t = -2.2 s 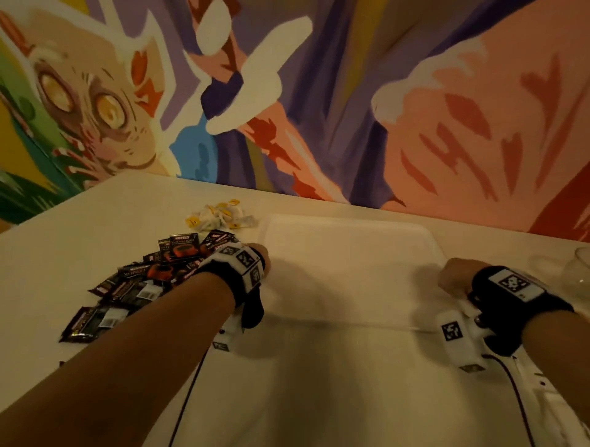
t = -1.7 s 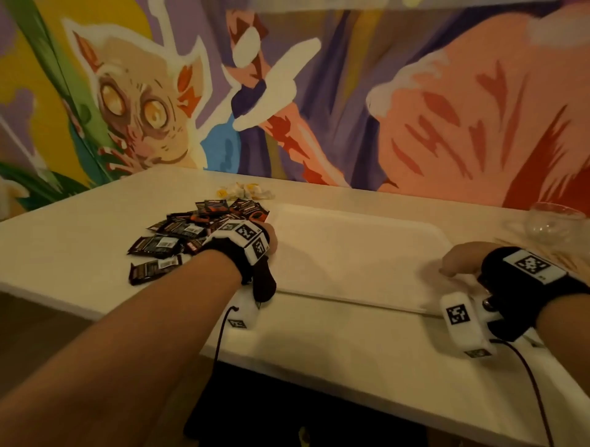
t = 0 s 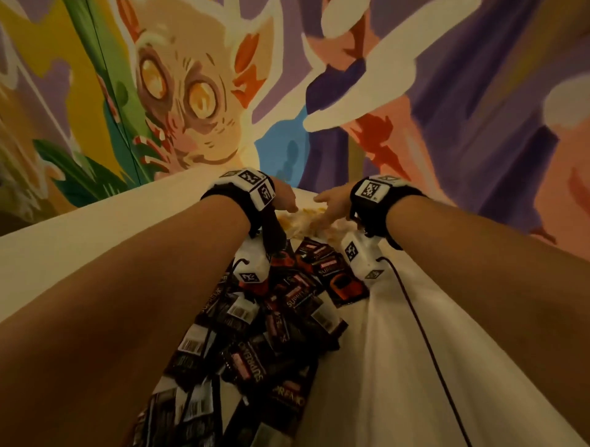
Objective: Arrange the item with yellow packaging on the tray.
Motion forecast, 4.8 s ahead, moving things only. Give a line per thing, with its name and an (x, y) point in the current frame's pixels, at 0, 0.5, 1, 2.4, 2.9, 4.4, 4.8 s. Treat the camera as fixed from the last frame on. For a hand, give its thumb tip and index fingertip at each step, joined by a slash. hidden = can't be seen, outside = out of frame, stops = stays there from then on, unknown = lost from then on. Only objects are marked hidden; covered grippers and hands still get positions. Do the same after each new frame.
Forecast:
bunch of yellow-tagged tea bags: (309, 223) (326, 202) (347, 194) (448, 281) (360, 254) (344, 259) (350, 301)
tea bag with yellow tag: hidden hidden hidden (529, 291) (439, 307) (397, 312) (397, 312)
tea bag with yellow tag: hidden hidden hidden hidden hidden (415, 232) (402, 215)
right hand: (313, 227)/(317, 198) (332, 208)/(328, 204) (371, 202)/(356, 179) (513, 304)/(519, 296) (429, 294)/(443, 285) (412, 227)/(415, 234) (404, 214)/(397, 213)

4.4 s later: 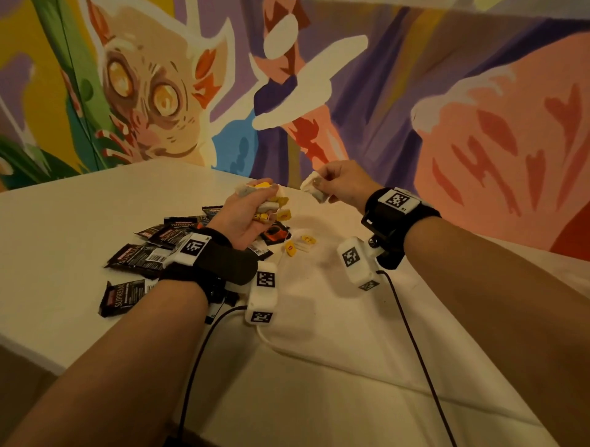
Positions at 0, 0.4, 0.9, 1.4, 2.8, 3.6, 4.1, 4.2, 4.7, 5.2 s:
bunch of yellow-tagged tea bags: (266, 201) (271, 231) (270, 217) (277, 222) (293, 216) (308, 238) (305, 236) (294, 233) (276, 229) (254, 223)
tea bag with yellow tag: (313, 185) (300, 169) (312, 160) (301, 195) hidden hidden hidden hidden (321, 253) hidden
tea bag with yellow tag: hidden hidden hidden hidden hidden hidden (338, 225) (350, 228) (346, 237) (306, 261)
left hand: (275, 186)/(274, 182) (291, 208)/(298, 198) (282, 190)/(293, 194) (289, 203)/(301, 203) (286, 170)/(313, 198) (320, 216)/(332, 221) (315, 214)/(320, 214) (308, 208)/(315, 206) (305, 207)/(296, 217) (278, 206)/(274, 203)
right hand: (312, 182)/(312, 185) (303, 170)/(295, 167) (315, 159)/(309, 154) (301, 183)/(299, 187) (314, 215)/(313, 212) (335, 215)/(334, 220) (340, 228)/(336, 221) (354, 230)/(354, 222) (358, 225)/(349, 220) (319, 242)/(319, 238)

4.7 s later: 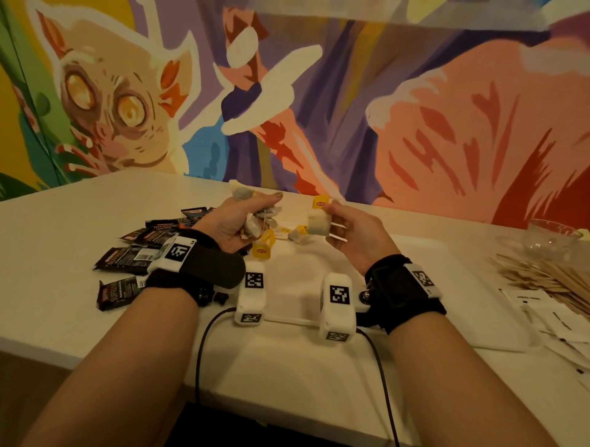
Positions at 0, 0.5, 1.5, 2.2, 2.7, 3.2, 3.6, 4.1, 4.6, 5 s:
bunch of yellow-tagged tea bags: (257, 218) (236, 215) (240, 216) (244, 215) (257, 213) (256, 211) (238, 207) (246, 211) (226, 196) (231, 197)
tea bag with yellow tag: (319, 218) (287, 247) (271, 244) (276, 246) stops
tea bag with yellow tag: hidden hidden hidden hidden hidden (275, 190) (294, 183) (274, 179) (289, 177) (305, 188)
left hand: (281, 196)/(274, 205) (256, 198)/(253, 196) (264, 201)/(259, 199) (264, 199)/(262, 201) (248, 175)/(271, 201) (256, 197)/(260, 196) (253, 187)/(249, 194) (262, 196)/(269, 201) (235, 180)/(237, 183) (238, 180)/(241, 181)
right hand: (328, 208)/(320, 206) (296, 229)/(296, 227) (275, 254)/(275, 247) (303, 240)/(296, 237) (263, 196)/(267, 199) (277, 205)/(276, 195) (299, 189)/(297, 182) (282, 189)/(278, 178) (295, 178)/(290, 175) (308, 191)/(304, 180)

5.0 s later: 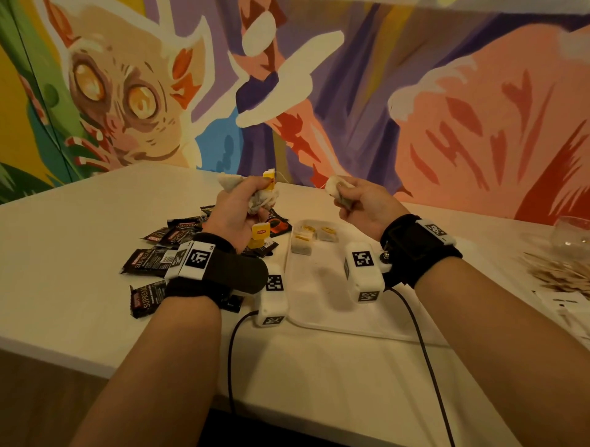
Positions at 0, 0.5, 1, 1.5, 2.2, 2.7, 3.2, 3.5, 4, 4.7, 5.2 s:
bunch of yellow-tagged tea bags: (258, 197) (262, 200) (265, 201) (268, 200) (287, 207) (305, 227) (303, 227) (295, 218) (280, 215) (288, 213) (294, 211)
tea bag with yellow tag: (337, 189) (318, 190) (298, 204) (327, 249) stops
tea bag with yellow tag: hidden hidden hidden hidden hidden (326, 198) (363, 183) (371, 175) (376, 173) (365, 186) (373, 181)
left hand: (266, 179)/(268, 181) (290, 189)/(290, 185) (295, 197)/(290, 195) (275, 170)/(285, 189) (308, 219)/(318, 203) (322, 235)/(327, 220) (311, 208)/(323, 210) (292, 194)/(305, 198) (309, 199)/(305, 206) (308, 277)/(298, 262) (303, 192)/(317, 186)
right hand: (336, 190)/(332, 178) (317, 189)/(308, 179) (297, 196)/(294, 194) (336, 246)/(334, 248) (310, 184)/(309, 188) (326, 194)/(324, 201) (367, 171)/(349, 172) (376, 165)/(353, 162) (380, 163)/(357, 160) (367, 175)/(356, 176) (377, 170)/(360, 171)

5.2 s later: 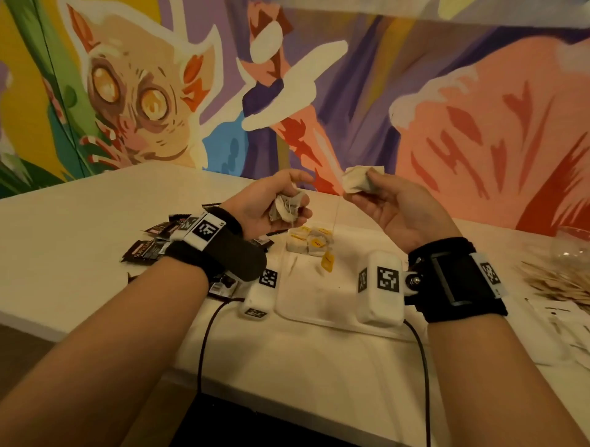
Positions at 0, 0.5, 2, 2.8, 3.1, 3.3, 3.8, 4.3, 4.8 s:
bunch of yellow-tagged tea bags: (287, 208) (307, 225) (269, 213) (263, 208) (265, 209) (266, 210) (280, 206) (292, 218) (287, 217)
tea bag with yellow tag: (361, 181) (365, 179) (293, 211) (301, 261) (296, 260) (291, 254) (296, 256) stops
tea bag with yellow tag: hidden hidden hidden hidden hidden hidden hidden (338, 241) (358, 213)
left hand: (296, 191)/(309, 184) (339, 228)/(340, 231) (293, 206)/(289, 205) (282, 191)/(281, 196) (284, 191)/(283, 197) (284, 189)/(284, 194) (281, 167)/(296, 186) (310, 208)/(311, 200) (319, 205)/(315, 213)
right hand: (367, 170)/(352, 172) (370, 174)/(361, 173) (290, 213)/(281, 210) (307, 249)/(304, 241) (297, 272)/(293, 260) (293, 265)/(289, 253) (301, 192)/(307, 200) (329, 205)/(322, 203) (365, 181)/(359, 174)

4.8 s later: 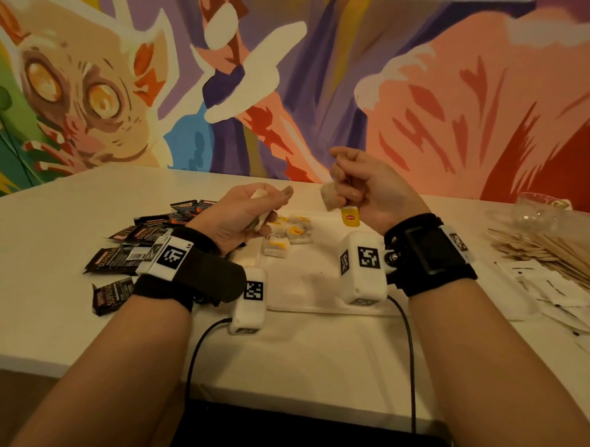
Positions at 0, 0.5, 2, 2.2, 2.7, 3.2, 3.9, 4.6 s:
bunch of yellow-tagged tea bags: (261, 206) (276, 219) (268, 210) (268, 213) (255, 213) (263, 201) (273, 210) (233, 192)
tea bag with yellow tag: (333, 195) (313, 231) (294, 217) (294, 216) (298, 253) (298, 253) (298, 253) hidden
tea bag with yellow tag: hidden hidden hidden hidden hidden hidden (298, 202) (282, 267)
left hand: (293, 191)/(289, 200) (308, 227)/(308, 221) (292, 202)/(290, 205) (293, 198)/(293, 206) (260, 172)/(273, 195) (259, 168)/(279, 185) (292, 208)/(299, 197) (218, 156)/(251, 173)
right hand: (337, 162)/(331, 156) (307, 176)/(295, 170) (299, 213)/(293, 192) (296, 210)/(299, 207) (316, 232)/(305, 227) (311, 227)/(297, 224) (299, 200)/(304, 201) (284, 248)/(285, 251)

